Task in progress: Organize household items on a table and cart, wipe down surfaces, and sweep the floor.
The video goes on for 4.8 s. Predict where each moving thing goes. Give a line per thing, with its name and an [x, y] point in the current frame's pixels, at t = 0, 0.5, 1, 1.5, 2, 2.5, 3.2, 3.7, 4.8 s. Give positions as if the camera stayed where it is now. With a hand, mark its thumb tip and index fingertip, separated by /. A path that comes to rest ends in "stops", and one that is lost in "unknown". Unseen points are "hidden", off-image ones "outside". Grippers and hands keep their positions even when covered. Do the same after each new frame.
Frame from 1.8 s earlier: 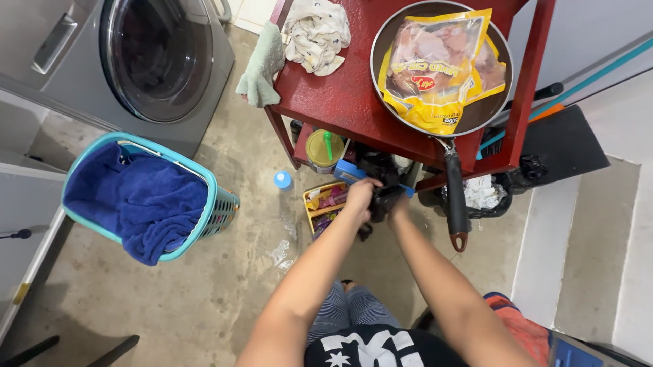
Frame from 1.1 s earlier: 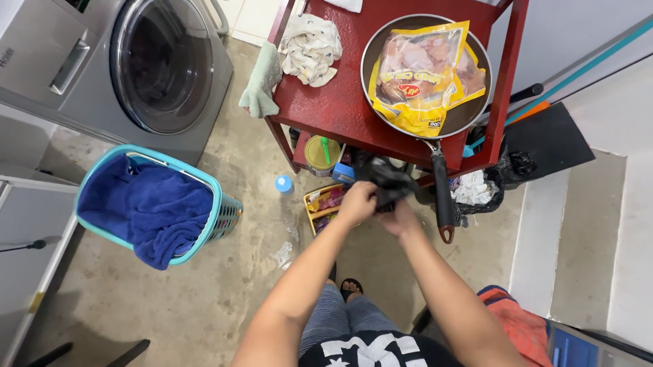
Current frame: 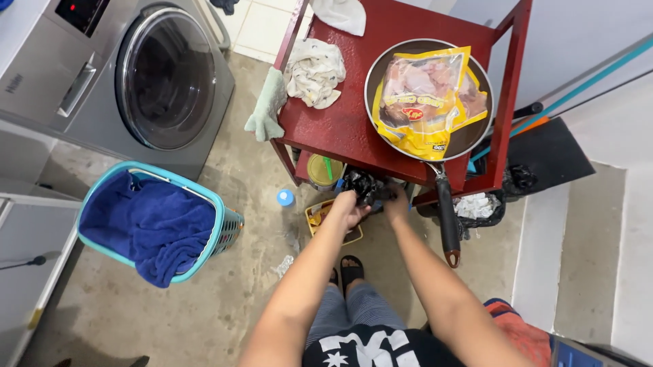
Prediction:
black plastic bag: [367, 189] [350, 181] [350, 171] [361, 175] [379, 178] [379, 178] hidden hidden hidden
left hand: [359, 190]/[366, 187] [330, 184]/[330, 182] [348, 194]/[334, 178] [337, 205]/[334, 200] [315, 214]/[323, 215] [274, 279]/[288, 278] outside outside outside
right hand: [386, 196]/[388, 184] [376, 185]/[376, 179] [356, 168]/[356, 155] [368, 168]/[375, 151] [328, 206]/[331, 215] [291, 275]/[306, 283] outside outside outside

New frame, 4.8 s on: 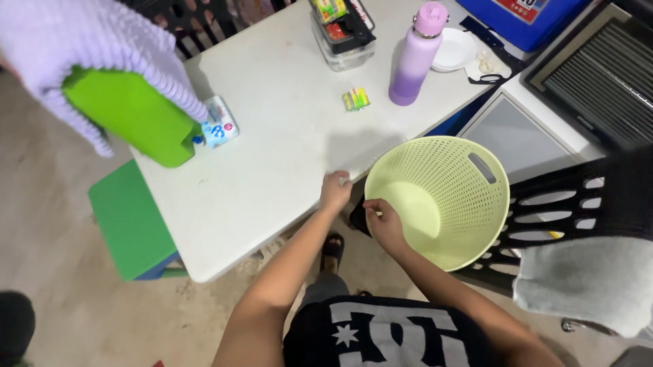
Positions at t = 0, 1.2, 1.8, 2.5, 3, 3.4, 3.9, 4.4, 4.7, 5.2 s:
small yellow-green sponge pack: [356, 99] [369, 159] [313, 168] [314, 166] [304, 176] [293, 141] [307, 90] [329, 42] [329, 36] [321, 48]
blue and white wet wipes pack: [217, 121] [217, 121] [214, 132] [256, 148] [298, 172] stops
clear container with knife and sponge pack: [343, 31] [343, 31] [343, 31] [343, 31] [343, 31] [343, 31] [343, 31] [343, 31] [343, 31] [330, 47]
left hand: [348, 181]/[346, 175] [356, 154]/[347, 118] [217, 141]/[209, 160] [258, 164]/[250, 169] [284, 186]/[280, 191] [289, 140]/[270, 129] [296, 81]/[290, 84] [320, 34]/[312, 40] [320, 25]/[311, 36] [305, 34]/[301, 46]
right hand: [369, 210]/[365, 205] [361, 148]/[371, 147] [299, 149]/[308, 150] [305, 147]/[312, 151] [295, 165]/[310, 161] [293, 131]/[301, 130] [329, 81]/[323, 89] [336, 77]/[333, 81] [339, 59]/[336, 70] [331, 70]/[328, 74]

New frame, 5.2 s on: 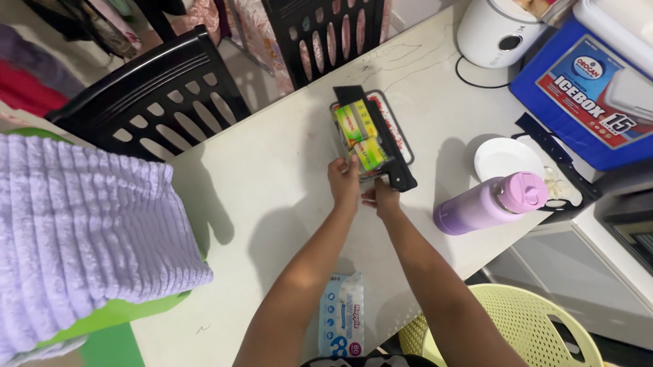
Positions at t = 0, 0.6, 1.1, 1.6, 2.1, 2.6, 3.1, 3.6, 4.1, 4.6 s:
small yellow-green sponge pack: [368, 155] [258, 215] [208, 236] [200, 233] stops
blue and white wet wipes pack: [342, 315] [342, 315] [342, 315] [342, 315] [342, 315] [343, 306] [372, 334] outside outside outside
clear container with knife and sponge pack: [372, 136] [267, 185] [222, 201] [221, 220] stops
pale green perforated laundry basket: [505, 328] [505, 328] [505, 328] [505, 328] [505, 328] [505, 328] [505, 328] [505, 328] [487, 345] outside
left hand: [356, 156]/[345, 159] [251, 232]/[242, 230] [213, 259]/[202, 254] [203, 251]/[190, 251] [212, 256]/[203, 261] [343, 319]/[329, 309] [372, 341]/[365, 326] outside/[431, 360] outside outside
right hand: [378, 178]/[373, 179] [288, 228]/[283, 229] [246, 238]/[241, 240] [247, 260]/[248, 261] [306, 269]/[303, 261] [353, 312]/[360, 305] [405, 355]/[405, 342] outside outside outside

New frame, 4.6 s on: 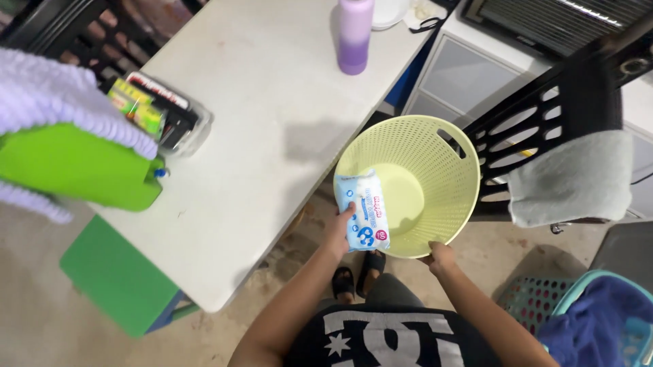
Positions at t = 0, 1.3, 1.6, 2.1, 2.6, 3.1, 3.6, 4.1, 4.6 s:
blue and white wet wipes pack: [362, 211] outside outside outside outside outside outside outside outside
pale green perforated laundry basket: [408, 187] [284, 302] [246, 339] [154, 330] [117, 278] [88, 260] stops
left hand: [352, 204]/[353, 203] outside outside outside outside outside outside [63, 354]/[82, 331] outside/[215, 357]
right hand: [429, 241]/[428, 237] [339, 326]/[340, 325] [297, 360]/[300, 359] [203, 352]/[202, 350] [149, 297]/[153, 296] [112, 274]/[121, 273] [38, 302]/[52, 285] outside outside

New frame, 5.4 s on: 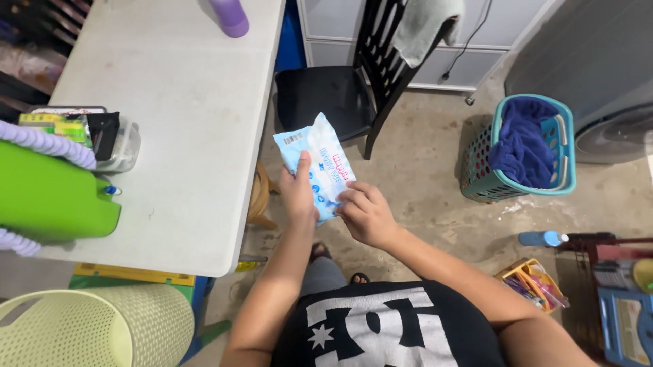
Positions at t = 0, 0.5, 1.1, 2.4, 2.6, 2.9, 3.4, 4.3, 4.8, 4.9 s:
blue and white wet wipes pack: [316, 168] [294, 103] [266, 51] [263, 31] [250, 18] [237, 20] outside outside outside outside
white wet wipe: hidden hidden hidden [303, 8] [292, 19] [277, 34] [265, 47] outside outside outside
left hand: [302, 154]/[306, 153] [295, 110]/[289, 115] [275, 67]/[270, 77] [242, 36]/[252, 50] [237, 33]/[246, 45] [229, 29]/[239, 42] outside/[217, 12] outside outside outside
right hand: [341, 212]/[339, 209] [310, 132]/[311, 129] [291, 86]/[296, 89] outside [262, 43]/[272, 30] [242, 14]/[262, 11] [249, 18]/[252, 30] outside outside outside

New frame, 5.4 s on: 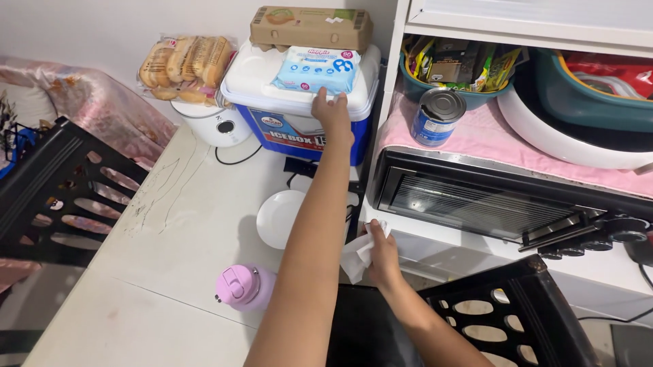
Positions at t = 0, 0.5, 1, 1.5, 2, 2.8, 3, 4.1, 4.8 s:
white wet wipe: [360, 254] [375, 244] [347, 324] outside outside [222, 334] [200, 360] outside outside
left hand: [344, 94]/[325, 87] [364, 218]/[366, 218] [320, 315]/[319, 310] outside outside outside outside outside outside
right hand: [376, 222]/[365, 227] [388, 220]/[381, 217] [371, 293]/[360, 291] outside outside/[281, 359] [208, 329]/[203, 302] outside outside outside

